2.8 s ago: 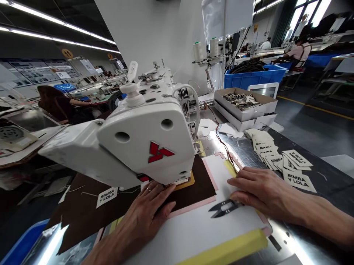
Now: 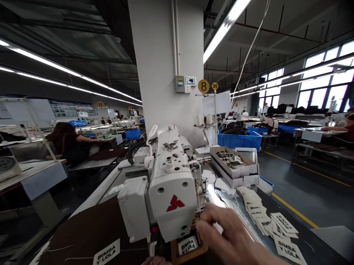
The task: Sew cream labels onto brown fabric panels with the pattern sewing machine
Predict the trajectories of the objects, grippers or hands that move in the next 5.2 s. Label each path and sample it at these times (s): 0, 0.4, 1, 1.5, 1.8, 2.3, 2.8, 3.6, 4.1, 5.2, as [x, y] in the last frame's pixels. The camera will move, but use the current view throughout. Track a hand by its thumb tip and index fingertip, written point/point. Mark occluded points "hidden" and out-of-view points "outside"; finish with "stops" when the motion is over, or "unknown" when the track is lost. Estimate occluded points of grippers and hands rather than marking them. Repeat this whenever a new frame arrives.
brown fabric panel with cream label: hidden [189, 251] [193, 253] outside outside outside outside outside outside outside
right hand: [199, 220]/[207, 234] [215, 261]/[210, 250] [219, 264]/[219, 261] outside outside outside outside outside outside outside

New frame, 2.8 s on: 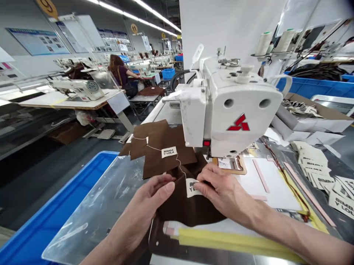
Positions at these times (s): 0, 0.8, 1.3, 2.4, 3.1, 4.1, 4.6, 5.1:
brown fabric panel with cream label: [189, 188] [190, 193] [189, 196] [191, 195] [190, 197] [190, 198] [192, 194] [192, 191]
left hand: [172, 183]/[173, 179] [193, 196]/[186, 202] [194, 199]/[181, 206] [191, 200]/[181, 210] [190, 203]/[182, 210] [188, 201]/[179, 208] [192, 198]/[186, 204] [191, 192]/[185, 204]
right hand: [200, 181]/[200, 188] [200, 186]/[202, 196] [200, 187]/[201, 196] [195, 202]/[199, 212] [194, 202]/[200, 213] [192, 195]/[188, 197] [191, 185]/[197, 197] [191, 185]/[194, 197]

